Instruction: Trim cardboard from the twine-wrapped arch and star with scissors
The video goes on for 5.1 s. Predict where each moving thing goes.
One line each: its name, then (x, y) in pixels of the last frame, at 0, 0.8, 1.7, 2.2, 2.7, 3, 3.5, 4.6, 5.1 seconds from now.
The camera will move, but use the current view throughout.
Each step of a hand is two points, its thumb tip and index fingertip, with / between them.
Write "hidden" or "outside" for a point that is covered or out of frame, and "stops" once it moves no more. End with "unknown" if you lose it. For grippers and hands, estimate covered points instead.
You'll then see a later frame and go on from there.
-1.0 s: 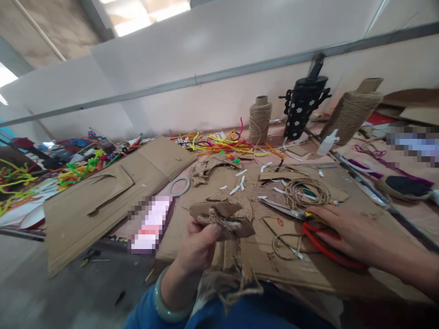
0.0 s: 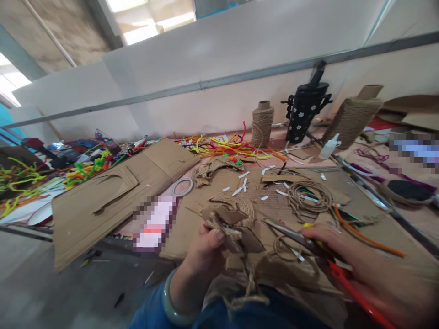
twine-wrapped arch and star on cardboard backing: (233, 236) (241, 238) (244, 238) (246, 240) (247, 236) (249, 235) (249, 232) (253, 233) (260, 229)
scissors with red and yellow handles: (319, 250) (313, 252) (313, 259) (307, 260) (301, 260) (298, 258) (285, 258) (293, 258) (299, 255)
left hand: (223, 234)/(230, 219) (236, 239)/(244, 228) (237, 236)/(240, 219) (237, 239)/(238, 222) (242, 233)/(242, 218) (245, 232)/(245, 219) (243, 226)/(242, 215) (249, 232)/(246, 219) (255, 228)/(255, 217)
right hand: (314, 252)/(296, 251) (319, 255)/(282, 243) (327, 264)/(294, 260) unknown

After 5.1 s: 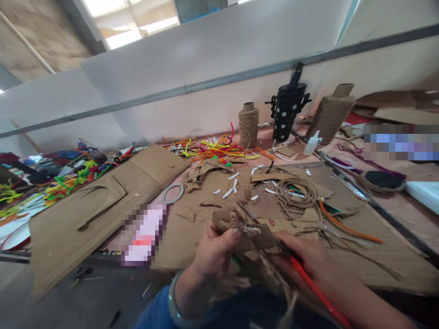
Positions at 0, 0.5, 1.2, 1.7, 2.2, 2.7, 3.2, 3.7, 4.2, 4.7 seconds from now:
twine-wrapped arch and star on cardboard backing: (246, 232) (243, 230) (250, 235) (248, 236) (262, 232) (256, 214) (262, 199) (241, 215) (229, 218) (226, 220)
scissors with red and yellow handles: (287, 253) (291, 239) (298, 220) stops
left hand: (241, 231)/(241, 220) (240, 230)/(241, 217) (247, 243)/(249, 228) (247, 242)/(249, 227) (272, 249)/(277, 248) (232, 204)/(230, 193) (253, 235)/(255, 212) (223, 216)/(226, 221) (261, 261)/(264, 263) (243, 223)/(241, 218)

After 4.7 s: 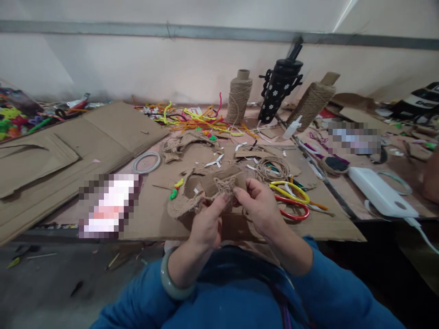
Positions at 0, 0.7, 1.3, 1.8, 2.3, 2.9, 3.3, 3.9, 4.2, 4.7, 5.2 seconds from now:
scissors with red and yellow handles: (280, 195) (280, 195) (280, 195) (280, 195) (271, 191) (282, 194) (313, 183) (284, 185) (264, 186) (269, 187) (281, 191)
left hand: (229, 191)/(226, 188) (230, 190)/(224, 187) (221, 190)/(219, 188) (223, 189)/(218, 191) (229, 189)/(220, 192) (224, 188)/(214, 189) (219, 187)/(212, 190) (215, 187)/(213, 189) (230, 192)/(226, 189) (233, 196)/(225, 181) (229, 192)/(223, 190)
right hand: (232, 189)/(233, 190) (237, 198)/(235, 201) unknown

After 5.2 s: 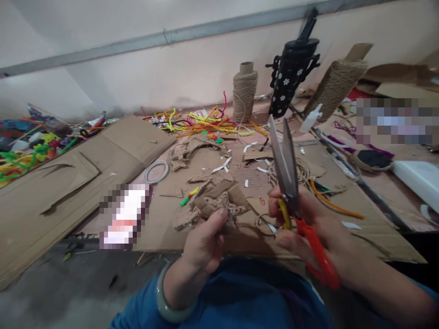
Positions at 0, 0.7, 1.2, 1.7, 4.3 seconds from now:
twine-wrapped arch and star on cardboard backing: (214, 202) (190, 194) (187, 198) (192, 193) (206, 205)
scissors with red and yellow handles: (294, 207) (259, 230) (258, 232) (262, 229) hidden
left hand: (232, 208)/(226, 204) (197, 194)/(195, 196) (193, 199)/(191, 194) (200, 194)/(195, 190) (217, 210)/(213, 183)
right hand: (270, 231)/(266, 203) (254, 245)/(245, 221) (248, 259)/(243, 234) (252, 255)/(243, 221) unknown

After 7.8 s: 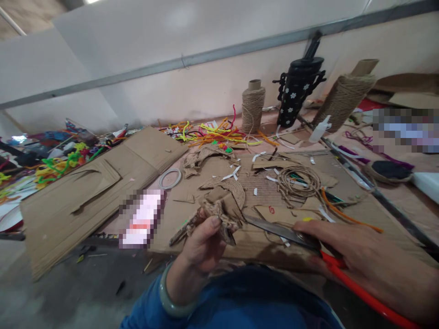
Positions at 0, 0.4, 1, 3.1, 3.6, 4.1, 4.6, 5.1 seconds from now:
twine-wrapped arch and star on cardboard backing: (213, 211) (230, 216) (234, 223) (218, 210) (221, 208) (222, 206) (221, 212) (215, 209)
scissors with red and yellow handles: (310, 243) (299, 235) (280, 221) hidden (284, 245) (281, 249) (277, 252) (273, 245)
left hand: (220, 218)/(221, 214) (242, 223)/(242, 208) (247, 228)/(254, 217) (226, 217)/(221, 206) (228, 215)/(222, 207) (231, 213)/(226, 207) (230, 218)/(225, 210) (225, 217)/(222, 210)

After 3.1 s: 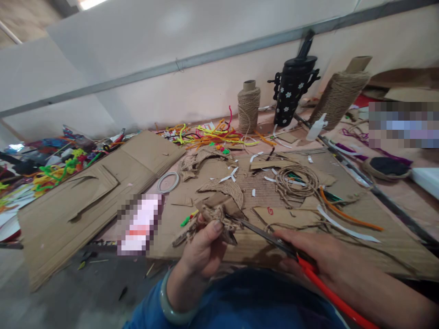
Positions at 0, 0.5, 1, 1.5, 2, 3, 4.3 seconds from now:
scissors with red and yellow handles: hidden (283, 247) (279, 252) (275, 255) (272, 247) (277, 255) (268, 255)
left hand: (222, 222)/(216, 210) (224, 219)/(218, 211) (226, 218)/(222, 211) (224, 223)/(220, 214) (220, 222)/(218, 215) (226, 225)/(217, 218) (227, 225)/(223, 198)

